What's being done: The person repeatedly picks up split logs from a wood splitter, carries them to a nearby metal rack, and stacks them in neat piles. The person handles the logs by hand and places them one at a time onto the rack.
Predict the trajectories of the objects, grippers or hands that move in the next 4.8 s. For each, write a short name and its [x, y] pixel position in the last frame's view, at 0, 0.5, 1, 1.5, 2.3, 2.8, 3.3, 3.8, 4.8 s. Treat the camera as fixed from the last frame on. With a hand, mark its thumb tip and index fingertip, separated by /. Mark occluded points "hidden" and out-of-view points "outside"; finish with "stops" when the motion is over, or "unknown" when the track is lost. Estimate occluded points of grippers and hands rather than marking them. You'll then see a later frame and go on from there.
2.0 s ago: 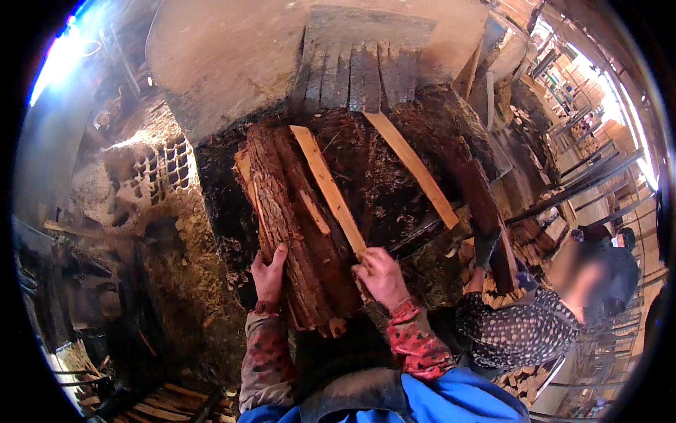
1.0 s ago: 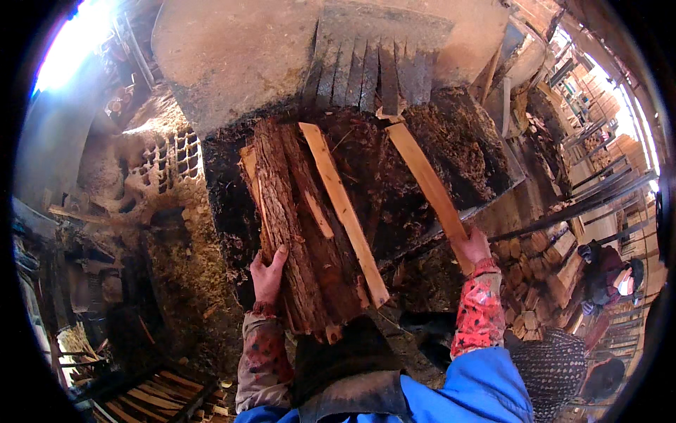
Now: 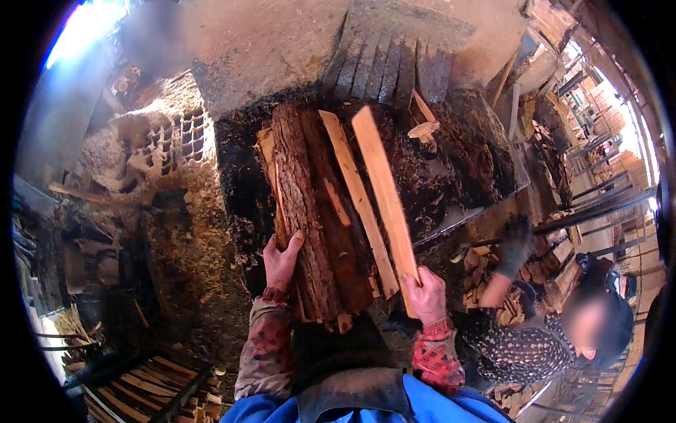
bundle of bark-covered wood slabs: [309, 215] [315, 218] [315, 217] [317, 214] [318, 213] [317, 217] [315, 216] [318, 214] [323, 214]
long pale wood slab: [357, 201] [357, 201] [357, 201] [357, 201] [357, 201] [365, 189] [363, 201] [363, 201] hidden
wide flat wood slab with bark back: [388, 206] [340, 199] [344, 197] [344, 197] [344, 197] [344, 197] [344, 197] [344, 197] hidden
thin tapered wood slab: hidden hidden hidden hidden hidden [441, 163] [429, 151] [430, 161] [358, 164]
right hand: [408, 275]/[417, 278] [355, 278]/[366, 250] [363, 266]/[373, 240] [362, 266]/[372, 242] [364, 263]/[373, 241] [380, 253]/[387, 238] [434, 198]/[446, 178] [431, 212]/[441, 193] [371, 214]/[376, 201]

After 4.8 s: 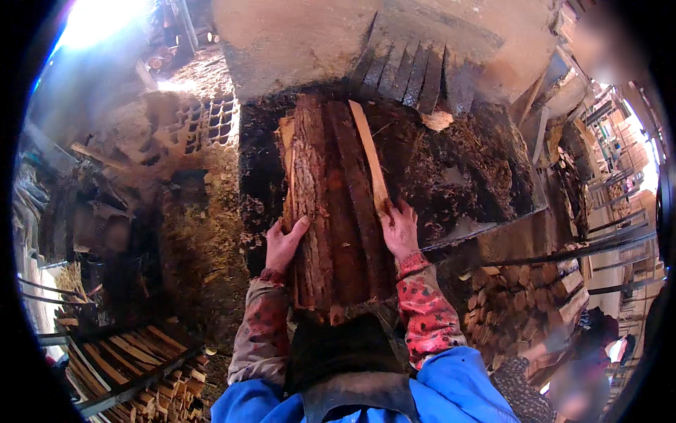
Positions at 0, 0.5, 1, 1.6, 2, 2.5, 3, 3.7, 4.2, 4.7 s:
bundle of bark-covered wood slabs: [333, 206] [312, 236] [301, 268] [297, 276] [293, 298] [262, 348] [265, 416] outside hidden hidden
thin tapered wood slab: [372, 161] [357, 188] hidden hidden hidden hidden hidden hidden hidden hidden
left hand: [304, 220]/[301, 214] [301, 257]/[294, 249] [280, 293]/[292, 283] [282, 296]/[297, 285] [289, 314]/[301, 298] [285, 351]/[283, 311] [331, 396]/[286, 364] outside outside outside
right hand: [381, 213]/[388, 202] [370, 245]/[379, 232] [367, 273]/[370, 264] [354, 269]/[350, 264] [349, 268]/[341, 263] [321, 281]/[307, 260] [315, 279]/[276, 249] outside outside outside

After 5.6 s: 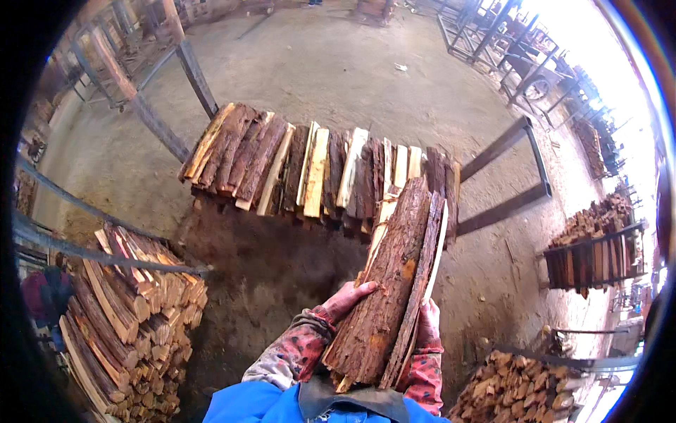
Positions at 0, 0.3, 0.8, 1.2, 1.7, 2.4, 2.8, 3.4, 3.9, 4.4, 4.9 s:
bundle of bark-covered wood slabs: [393, 280] [360, 228] [297, 182] [270, 138] [279, 143] [283, 152] [283, 152] [283, 152] [283, 152] hidden hidden
left hand: [375, 285]/[380, 289] [347, 242]/[353, 250] [290, 210]/[297, 220] [262, 168]/[266, 173] [268, 181]/[254, 173] [247, 239]/[237, 228] [269, 248]/[262, 236] [292, 229]/[289, 219] [322, 287]/[322, 275] [332, 304]/[327, 297] [388, 368]/[387, 361]
right hand: [422, 302]/[416, 297] [395, 255]/[391, 257] [330, 229]/[333, 228] [296, 181]/[301, 182] [292, 192]/[303, 182] [296, 254]/[305, 253] [338, 304]/[345, 307] [258, 340]/[253, 340] [269, 362]/[266, 361] [276, 377]/[272, 375] [289, 407]/[286, 402]

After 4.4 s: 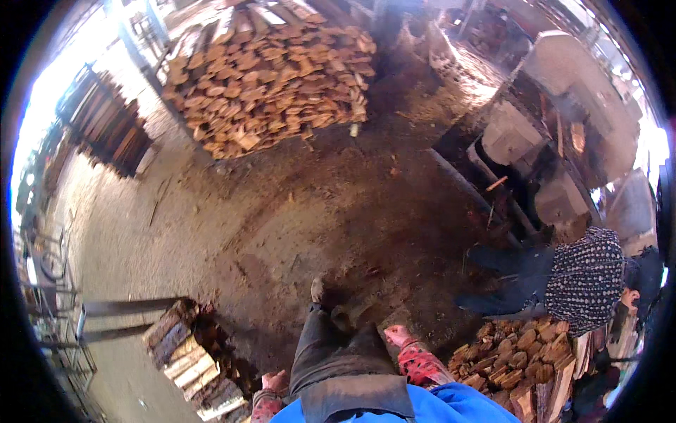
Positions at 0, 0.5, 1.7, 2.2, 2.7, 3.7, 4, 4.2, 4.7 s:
small bunch of pale and bark slabs: hidden [550, 122] [550, 122] [550, 122] [550, 122] [545, 113] [545, 106] [546, 106] [537, 111]
left hand: [284, 370]/[285, 375] [281, 277]/[279, 281] [352, 188]/[346, 191] [442, 118]/[438, 120] [524, 125]/[520, 126] [526, 118]/[522, 117] [534, 117]/[531, 113] [538, 115]/[533, 114] [531, 112]/[527, 110]
right hand: [383, 330]/[385, 332] [396, 297]/[396, 299] [460, 205]/[459, 211] [497, 157]/[498, 162] [548, 138]/[554, 140] [535, 128]/[541, 135] [534, 123]/[535, 129] [535, 123]/[536, 129] [525, 122]/[534, 131]

